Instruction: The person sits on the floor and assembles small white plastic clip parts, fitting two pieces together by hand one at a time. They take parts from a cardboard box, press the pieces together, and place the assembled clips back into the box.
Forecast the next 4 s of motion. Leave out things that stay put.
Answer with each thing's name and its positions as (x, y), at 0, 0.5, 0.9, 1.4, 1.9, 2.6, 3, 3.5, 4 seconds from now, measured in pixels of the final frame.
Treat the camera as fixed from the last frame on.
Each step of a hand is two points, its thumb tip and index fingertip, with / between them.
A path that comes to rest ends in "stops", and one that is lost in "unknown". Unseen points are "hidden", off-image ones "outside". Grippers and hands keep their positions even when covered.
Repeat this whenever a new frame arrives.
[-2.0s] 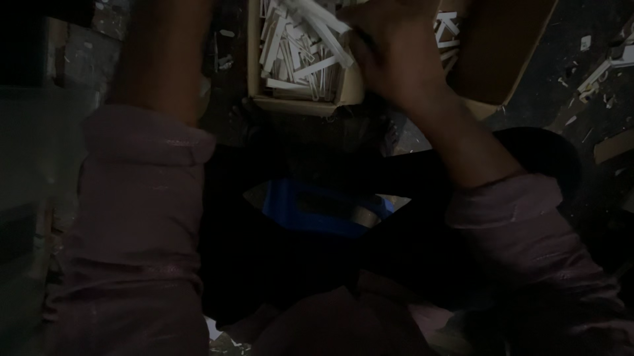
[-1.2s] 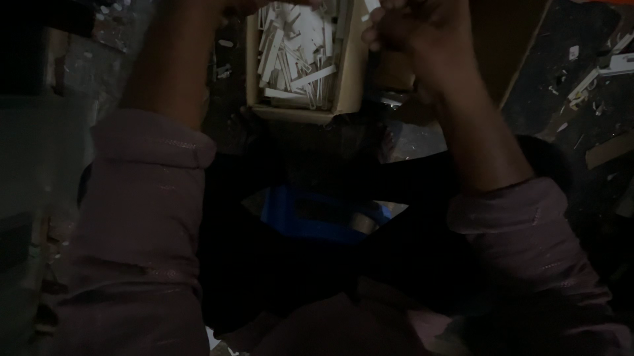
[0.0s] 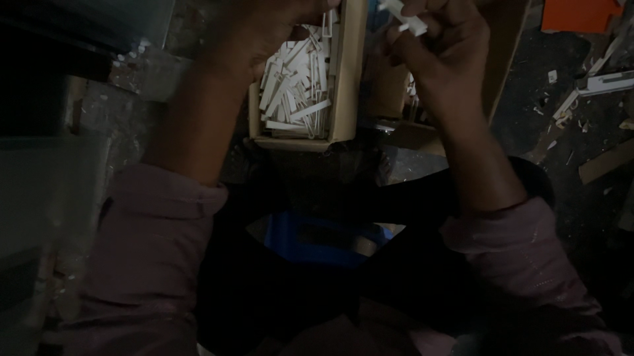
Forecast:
white plastic clip bar with pegs: (403, 17) (408, 4) (387, 2) (378, 7) (381, 12) (369, 13) (369, 12) (380, 11) hidden
white slotted plastic clip housing: (334, 8) (341, 18) (353, 18) (356, 22) (370, 27) (365, 13) (364, 12) (376, 11) hidden
left hand: (328, 4)/(325, 3) (344, 20)/(329, 16) (359, 24)/(339, 0) (368, 27)/outside (367, 32)/(364, 3) outside outside outside unknown
right hand: (399, 31)/(407, 18) (416, 18)/(419, 2) (404, 22)/(395, 17) (389, 29)/(388, 19) (384, 35)/(388, 39) (389, 37)/(377, 7) (384, 38)/(376, 19) (395, 31)/(390, 16) (491, 21)/(502, 10)

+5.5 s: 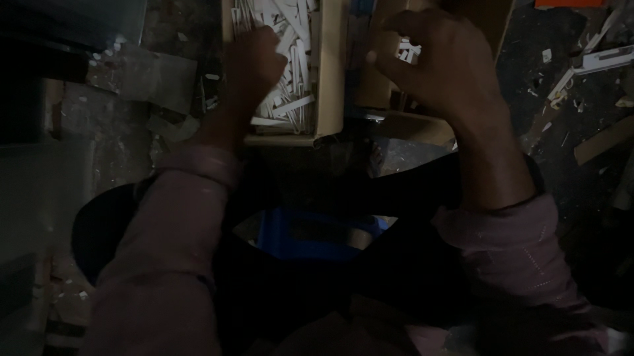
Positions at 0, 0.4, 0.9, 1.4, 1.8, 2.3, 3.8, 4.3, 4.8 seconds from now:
white plastic clip bar with pegs: hidden (284, 10) (352, 26) (372, 17) (378, 18) (381, 19) outside (391, 4) (385, 20)
white slotted plastic clip housing: hidden (275, 10) (358, 4) (361, 1) outside outside outside (385, 1) (379, 17)
left hand: (279, 51)/(274, 49) (265, 37)/(250, 14) (350, 17)/(362, 12) (356, 17)/(352, 18) (347, 12)/outside (356, 22)/(348, 2) (363, 30)/outside (364, 48)/(367, 17) (371, 36)/(364, 33)
right hand: (375, 57)/(391, 27) (355, 47)/(353, 36) (380, 7)/outside (386, 3)/(393, 6) outside (390, 0)/(398, 6) outside outside outside

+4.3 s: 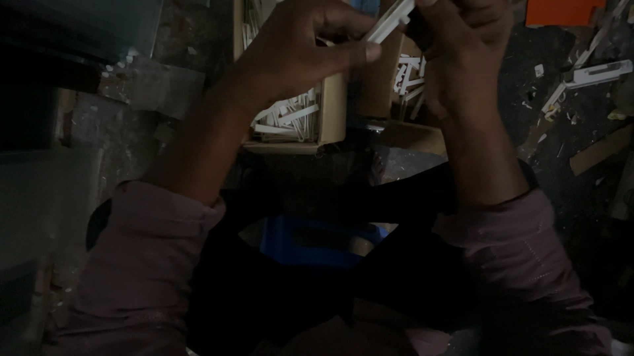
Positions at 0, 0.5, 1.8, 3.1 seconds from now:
white plastic clip bar with pegs: (394, 20) (389, 34) (375, 17) (370, 20)
white slotted plastic clip housing: (388, 18) (383, 31) (351, 18) (362, 21)
left hand: (369, 60)/(371, 31) (375, 49)/(368, 46) (350, 16)/(330, 31) (366, 29)/(358, 10)
right hand: outside/(424, 9) (429, 3)/outside (387, 35)/(386, 11) (376, 41)/(379, 19)

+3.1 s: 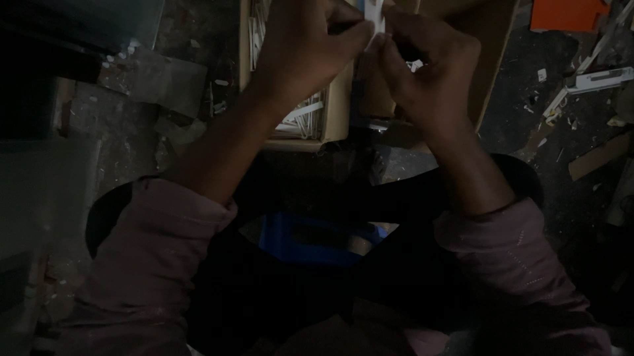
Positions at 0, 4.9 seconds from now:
left hand: (374, 27)/(366, 7) outside
right hand: (384, 39)/(388, 17) (360, 54)/(367, 34)

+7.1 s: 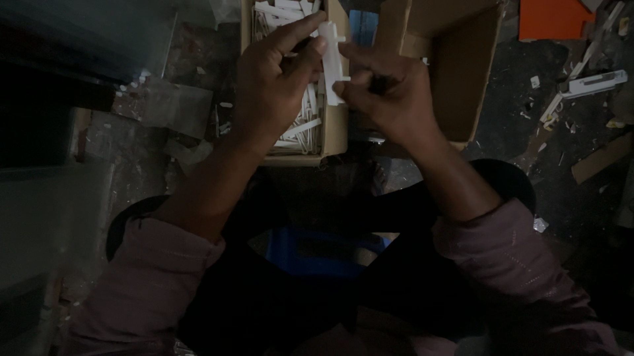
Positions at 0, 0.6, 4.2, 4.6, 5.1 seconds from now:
left hand: (321, 47)/(321, 18) (299, 28)/(308, 23) (305, 27)/(298, 23) (294, 16)/(293, 23) unknown
right hand: (338, 86)/(341, 47) (334, 91)/(328, 49) (361, 137)/(366, 118) (380, 188)/(394, 165) (374, 201)/(386, 181)

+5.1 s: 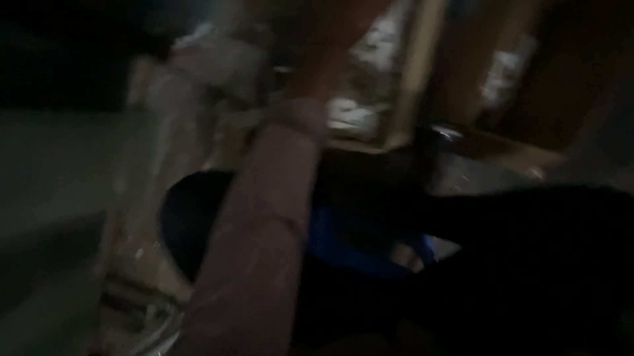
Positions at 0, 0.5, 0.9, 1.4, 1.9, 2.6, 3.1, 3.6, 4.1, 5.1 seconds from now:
white plastic clip bar with pegs: hidden hidden (405, 69) (410, 62) (460, 35) (451, 28) (441, 37) (452, 35) (437, 40) (449, 15)
white slotted plastic clip housing: hidden hidden (398, 16) (404, 10) (392, 10) (417, 24) (417, 32) (433, 41) (430, 37) (443, 15)
right hand: (447, 217)/(465, 194) (428, 90)/(437, 71) (405, 94)/(431, 68) (418, 82)/(432, 72) (444, 63)/(463, 59) (457, 56)/(449, 36) (442, 62)/(441, 46) (445, 62)/(455, 28) (423, 79)/(441, 44) (452, 69)/(457, 27)

